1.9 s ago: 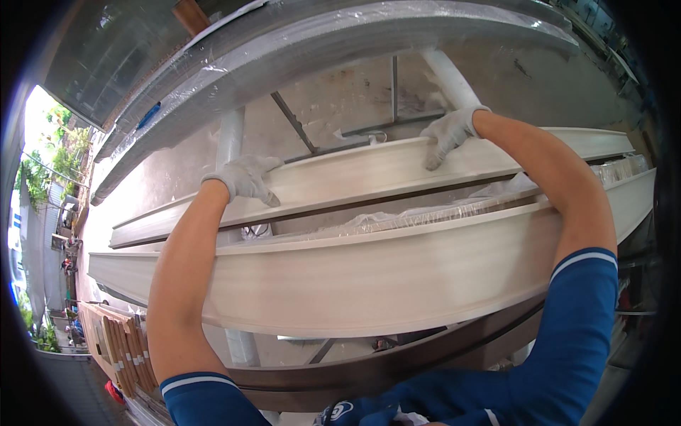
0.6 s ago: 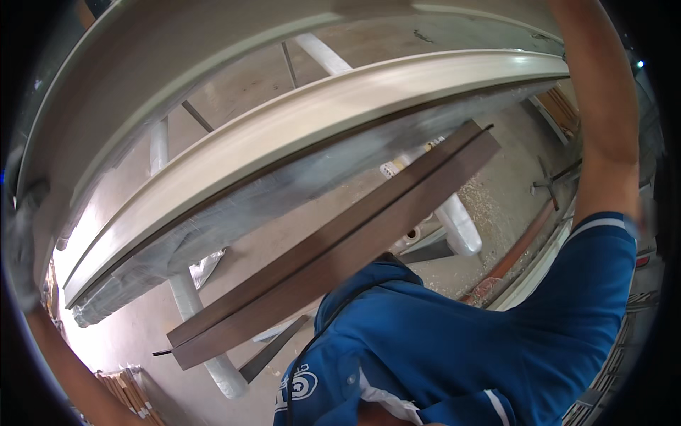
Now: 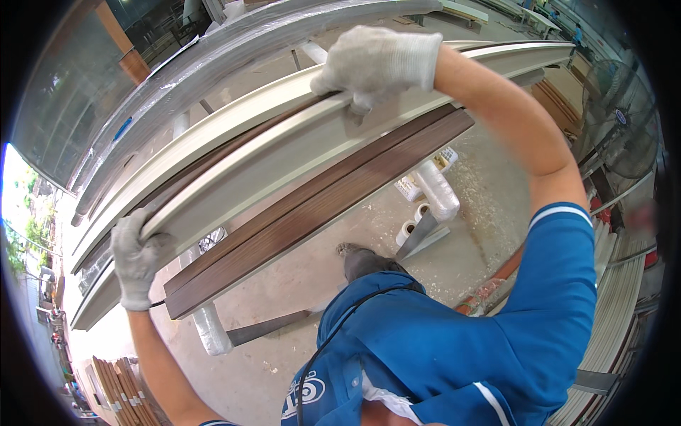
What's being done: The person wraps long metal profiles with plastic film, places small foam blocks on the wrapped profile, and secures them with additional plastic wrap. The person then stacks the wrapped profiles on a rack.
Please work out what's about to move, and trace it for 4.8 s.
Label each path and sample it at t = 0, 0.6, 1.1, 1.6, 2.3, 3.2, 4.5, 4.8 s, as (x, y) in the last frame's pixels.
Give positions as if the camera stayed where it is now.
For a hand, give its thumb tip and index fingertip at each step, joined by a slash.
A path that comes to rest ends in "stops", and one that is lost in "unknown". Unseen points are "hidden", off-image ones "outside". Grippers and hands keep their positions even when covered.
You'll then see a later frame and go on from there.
long brown and cream profile: (266, 170) (288, 172) (277, 178) (291, 186) (342, 216) (286, 236) stops
long cream profile with brown edge: (255, 111) (255, 111) (255, 111) (255, 111) (255, 111) (255, 111) (237, 181) (245, 235)
left hand: (153, 242)/(147, 214) (342, 211)/(342, 179) (236, 220)/(214, 193) (200, 235)/(189, 222) (246, 298)/(220, 255) (188, 206)/(163, 173) (196, 220)/(207, 172) (212, 289)/(219, 236)
right hand: (358, 115)/(339, 93) (344, 135)/(330, 114) (347, 142)/(342, 120) (369, 140)/(367, 135) (385, 199)/(377, 194) (364, 70)/(349, 41) (420, 136)/(373, 97) (438, 175)/(395, 136)

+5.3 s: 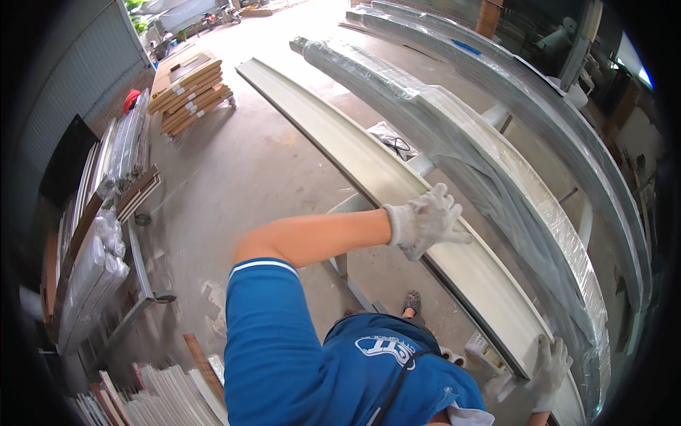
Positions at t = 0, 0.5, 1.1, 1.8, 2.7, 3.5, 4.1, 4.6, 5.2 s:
long cream profile with brown edge: (463, 261) (495, 311) (522, 336) (462, 278) (505, 231) hidden hidden hidden hidden
plastic-wrapped profile bundle with blocks: (495, 181) (495, 181) (495, 181) (495, 181) (495, 181) (495, 181) (574, 289) (562, 276) (556, 279)
left hand: (416, 242)/(458, 239) (412, 254)/(464, 237) (408, 247)/(464, 232) (418, 259)/(454, 235) (452, 243)/(465, 233) (476, 270)/(505, 230) (557, 279)/(576, 246) (564, 274)/(573, 244) (564, 263)/(576, 239)
right hand: (533, 369)/(546, 340) (516, 376)/(540, 337) (515, 371)/(535, 335) (520, 377)/(545, 350) (518, 361)/(531, 303) (550, 337)/(576, 312) (585, 341)/(606, 327) (584, 315)/(597, 299) (604, 365)/(620, 352)

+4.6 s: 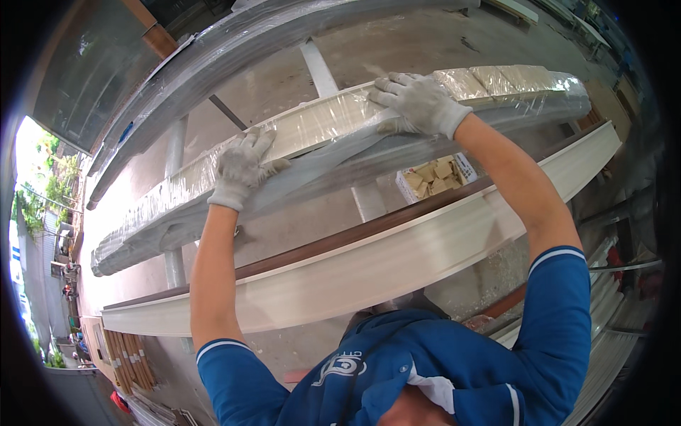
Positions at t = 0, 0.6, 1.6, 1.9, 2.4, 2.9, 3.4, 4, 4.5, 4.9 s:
plastic-wrapped profile bundle with blocks: (319, 144) (370, 129) (517, 91) (513, 98) (598, 84) (579, 80) (555, 46) (538, 21) (501, 39) (529, 17)
left hand: (289, 165)/(269, 132) (277, 160)/(261, 128) (517, 103)/(496, 70) (505, 110)/(490, 82) (553, 200)/(551, 197) (571, 140)/(555, 123) (579, 134)/(560, 129) (568, 58)/(563, 69) (547, 97)/(526, 97) (546, 83)/(526, 80)
right hand: (380, 128)/(374, 94) (490, 109)/(488, 68) (625, 115)/(623, 108) (600, 94)/(595, 84) (584, 87)/(566, 69) (575, 84)/(549, 79) (571, 81)/(544, 87) (543, 68)/(542, 82) (545, 39)/(533, 36) (564, 61)/(559, 63)

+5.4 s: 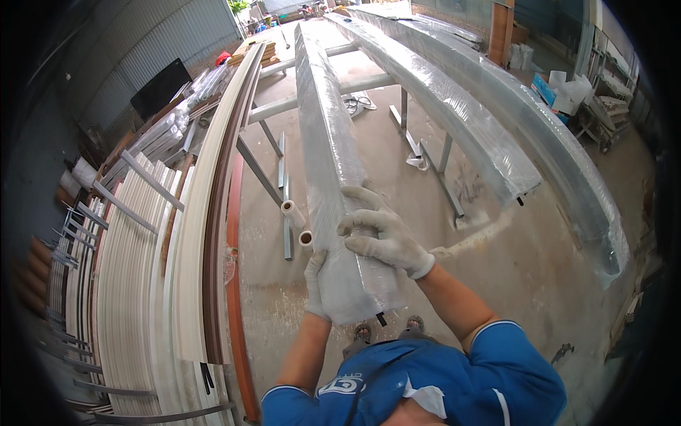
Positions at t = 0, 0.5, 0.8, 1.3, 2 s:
plastic-wrapped profile bundle with blocks: (322, 112) (369, 102) (379, 105) (412, 105) (401, 100)
left hand: (321, 251)/(345, 238) (374, 235)/(379, 228) (366, 234)/(379, 235) (447, 214)/(445, 209) (451, 234)/(435, 216)
right hand: (349, 248)/(345, 233) (430, 226)/(423, 216) (448, 211)/(427, 199) (514, 196)/(480, 185) (496, 224)/(479, 204)

